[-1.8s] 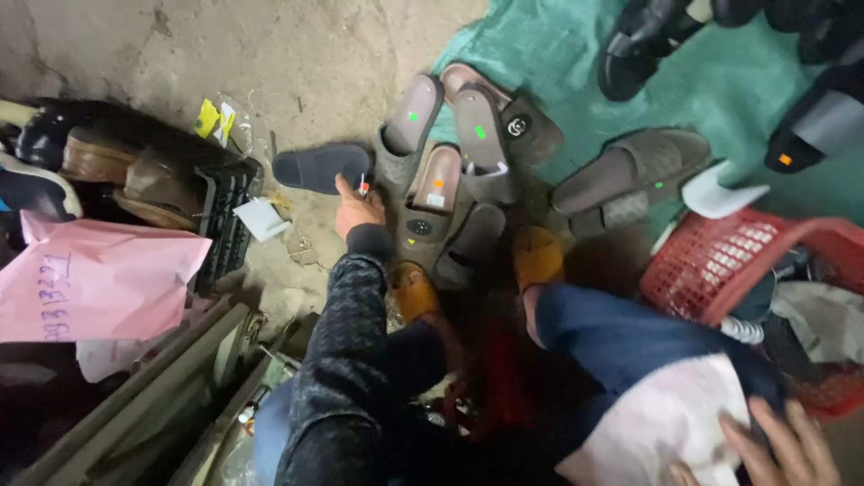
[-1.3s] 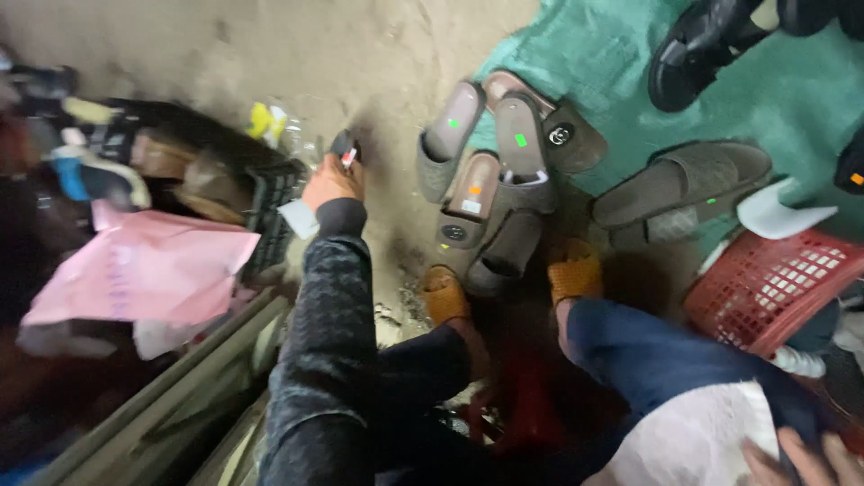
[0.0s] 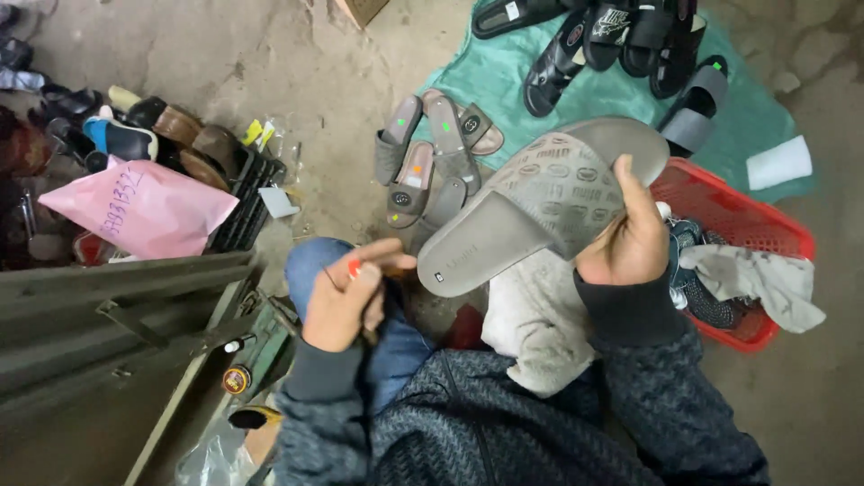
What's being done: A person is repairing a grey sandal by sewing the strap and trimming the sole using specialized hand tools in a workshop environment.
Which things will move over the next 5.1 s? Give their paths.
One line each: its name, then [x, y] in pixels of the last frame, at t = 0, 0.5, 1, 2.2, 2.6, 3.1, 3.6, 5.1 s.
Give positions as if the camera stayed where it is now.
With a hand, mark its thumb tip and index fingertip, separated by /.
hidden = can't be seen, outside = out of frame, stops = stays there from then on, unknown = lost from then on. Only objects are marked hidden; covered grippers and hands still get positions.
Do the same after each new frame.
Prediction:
grey slide sandal with patterned strap: [540, 205] [498, 225] [464, 272] [465, 277] [470, 275] [469, 270] [461, 266] [352, 240]
lighter with red top: [356, 271] [353, 279] [315, 281] [323, 278] [325, 279] [325, 276] [336, 268] [254, 290]
sewing awl with wooden handle: hidden [377, 328] [338, 320] [342, 315] [344, 317] [346, 314] [351, 310] [283, 323]
left hand: [376, 263]/[397, 240] [389, 276]/[390, 249] [350, 277]/[357, 252] [353, 276]/[361, 249] [355, 275]/[363, 250] [356, 273]/[362, 242] [365, 267]/[365, 242] [280, 276]/[278, 290]
right hand: [616, 155]/[597, 145] [591, 187]/[569, 169] [552, 255]/[537, 229] [558, 253]/[541, 231] [568, 250]/[551, 233] [562, 252]/[544, 228] [559, 257]/[528, 225] [642, 235]/[667, 214]

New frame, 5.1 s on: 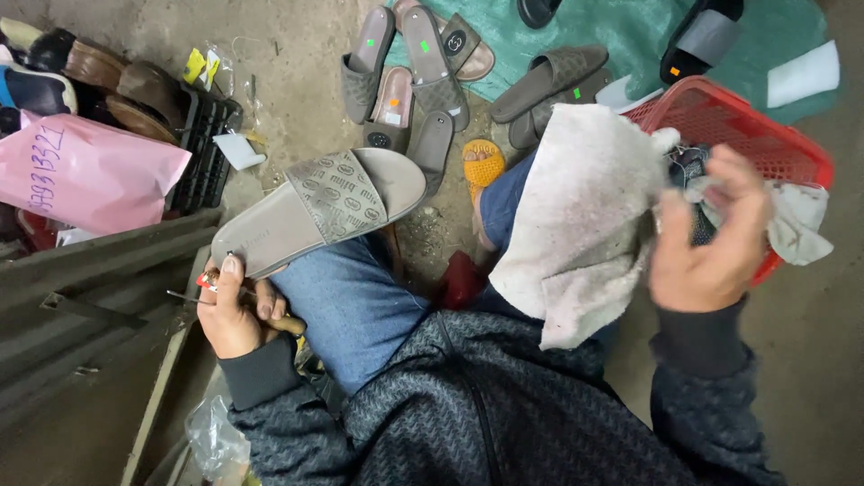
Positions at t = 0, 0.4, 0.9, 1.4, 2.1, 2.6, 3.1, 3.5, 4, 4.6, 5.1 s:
grey slide sandal with patterned strap: [319, 209] [363, 210] [454, 270] [474, 273] [508, 207] [503, 194] [504, 176] [485, 187] [331, 198] [228, 280] [251, 274]
lighter with red top: [208, 281] [236, 271] [310, 283] [335, 273] [236, 249] [248, 308] [249, 290] stops
sewing awl with wooden handle: [250, 315] [276, 310] [320, 318] [329, 303] [262, 314] [244, 317] [240, 303] [236, 290] [290, 246] hidden hidden
white towel: [581, 216] [573, 221] [518, 204] stops
left hand: [236, 261]/[238, 276] [270, 259]/[267, 243] [353, 280]/[339, 226] [379, 263]/[360, 215] [251, 252]/[253, 255] [260, 305]/[250, 312] [258, 301]/[246, 294] [245, 284]/[244, 292] [300, 242]/[335, 195] [189, 332]/[264, 228] [200, 317]/[245, 237]
right hand: [671, 198]/[704, 168] [565, 242]/[596, 186] [559, 267]/[541, 224] [564, 276]/[548, 236] [582, 224]/[565, 190] [559, 202]/[558, 185] [553, 201]/[550, 175] [553, 197]/[556, 176] [375, 293]/[354, 282] [369, 365]/[349, 348] [359, 393]/[367, 324]

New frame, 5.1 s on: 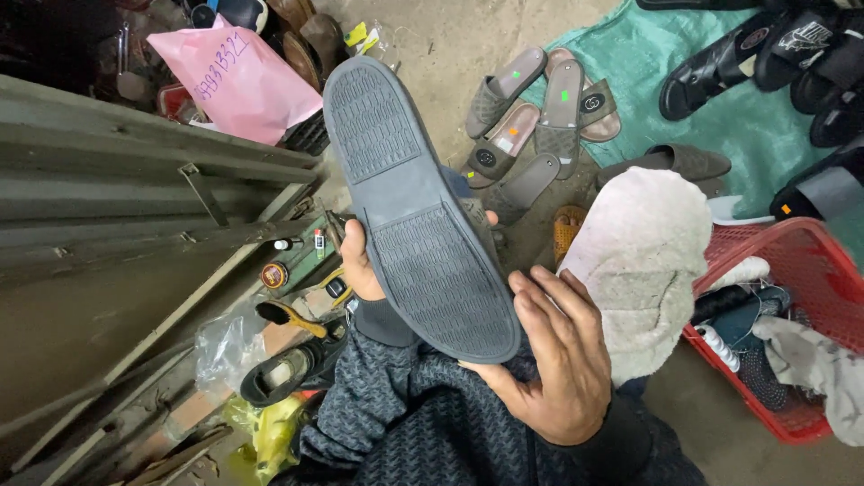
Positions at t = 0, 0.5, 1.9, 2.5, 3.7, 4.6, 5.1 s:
grey slide sandal with patterned strap: [419, 213] [421, 197] [458, 271] [419, 233] [623, 290] [676, 299] [711, 316]
sewing awl with wooden handle: hidden [360, 244] hidden hidden [473, 243] [326, 258] [340, 300]
left hand: [346, 232]/[412, 183] [371, 240]/[425, 198] [441, 221]/[473, 274] [363, 199]/[432, 213] [505, 243]/[499, 203] [333, 257]/[330, 245] [347, 300]/[347, 302]
right hand: [468, 355]/[518, 295] [500, 342]/[524, 282] [429, 367]/[444, 288] [452, 352]/[463, 288] [666, 337]/[671, 308] [734, 401]/[758, 350] unknown

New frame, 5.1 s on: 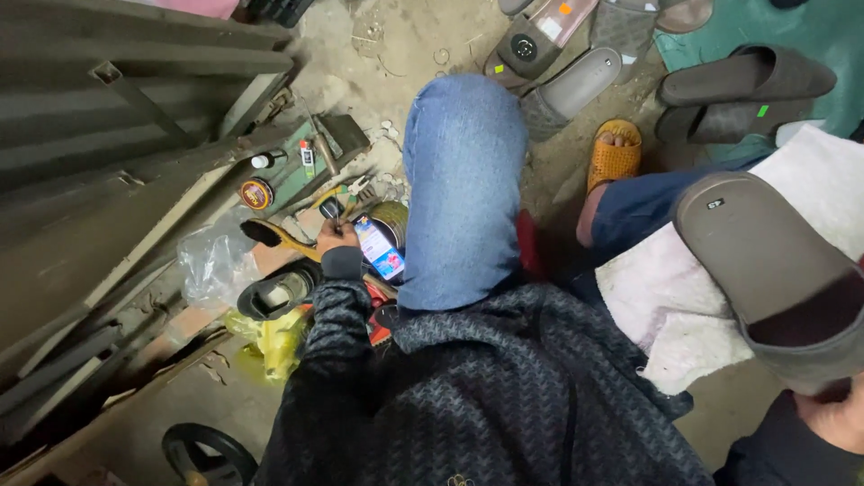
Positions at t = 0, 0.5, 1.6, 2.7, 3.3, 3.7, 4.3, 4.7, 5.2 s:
grey slide sandal with patterned strap: [771, 281] [807, 303] [765, 266] stops
sewing awl with wooden handle: [336, 224] [350, 202] [609, 181] hidden hidden hidden [702, 321] [685, 294] [598, 243]
white wax stick: hidden hidden hidden hidden [668, 162] [649, 165] [596, 174] [550, 171] [558, 163]
left hand: [344, 224]/[344, 225] [357, 200]/[359, 202] [639, 194]/[625, 155] unknown

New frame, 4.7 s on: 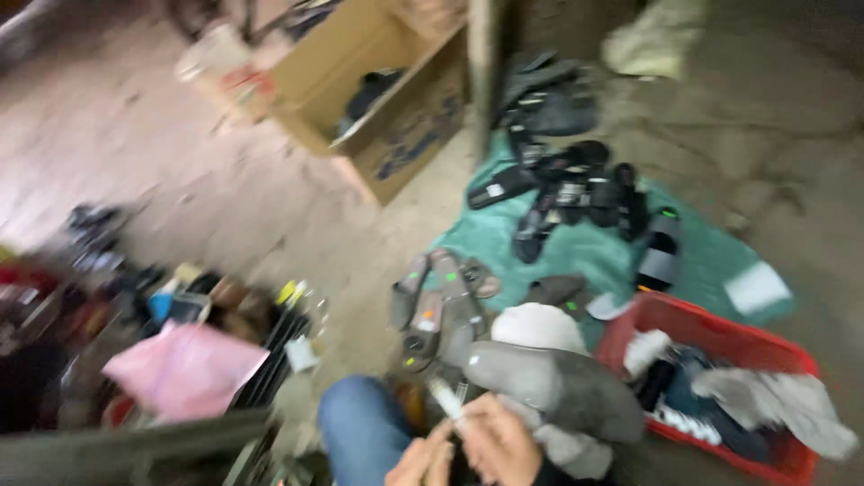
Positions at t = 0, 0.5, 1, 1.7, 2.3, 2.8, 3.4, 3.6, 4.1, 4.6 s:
grey slide sandal with patterned strap: [553, 389] [553, 389] [553, 389] [553, 389] [547, 390] [548, 403] [547, 407] [546, 411] [550, 404] [552, 407]
sewing awl with wooden handle: [455, 405] [437, 413] [423, 419] [385, 417] [436, 407] [521, 377] [526, 369] stops
white wax stick: [448, 402] [445, 393] [461, 369] [499, 355] [595, 333] stops
right hand: [464, 419]/[463, 419] [467, 409]/[463, 416] [476, 397]/[473, 399] [524, 367]/[530, 380] [631, 395]/[613, 374] [623, 403]/[610, 385] [621, 404]/[609, 376] [624, 411]/[611, 391] [626, 409]/[613, 380] [631, 412]/[620, 378]

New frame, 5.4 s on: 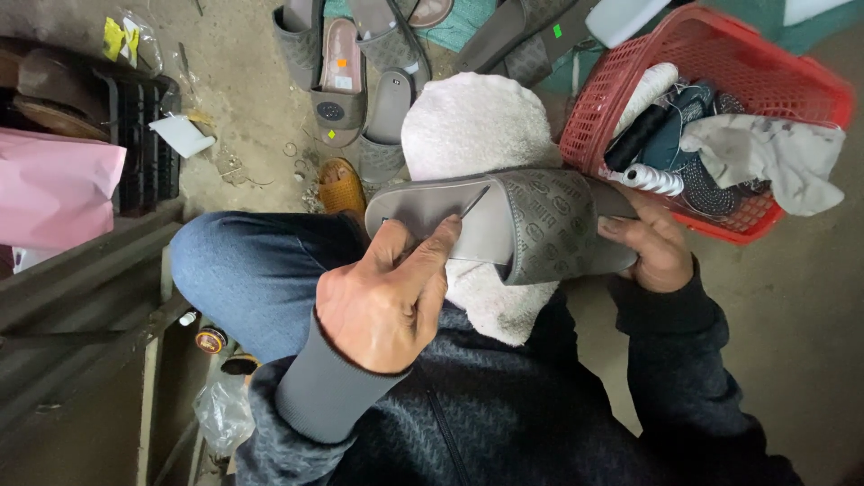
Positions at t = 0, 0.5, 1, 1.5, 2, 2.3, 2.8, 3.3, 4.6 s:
grey slide sandal with patterned strap: [499, 225] [498, 224] [496, 225] [504, 233] [394, 329] [392, 324] [432, 276] [454, 264] [378, 307]
sewing awl with wooden handle: [463, 215] [464, 211] [469, 217] [460, 220] [340, 323] [334, 322] [350, 287] [358, 279] [354, 304]
left hand: [435, 265]/[455, 221] [431, 264]/[454, 223] [432, 270]/[457, 229] [422, 275]/[445, 233] [324, 356]/[332, 325] [319, 360]/[328, 323] [328, 326]/[345, 298] [342, 318]/[356, 289] [321, 342]/[339, 311]
right hand: [608, 223]/[598, 179] [602, 225]/[605, 209] [592, 230]/[600, 211] [603, 272]/[587, 201] [447, 397]/[402, 361] [423, 390]/[414, 317] [474, 310]/[457, 244] [504, 297]/[488, 233] [411, 340]/[389, 310]

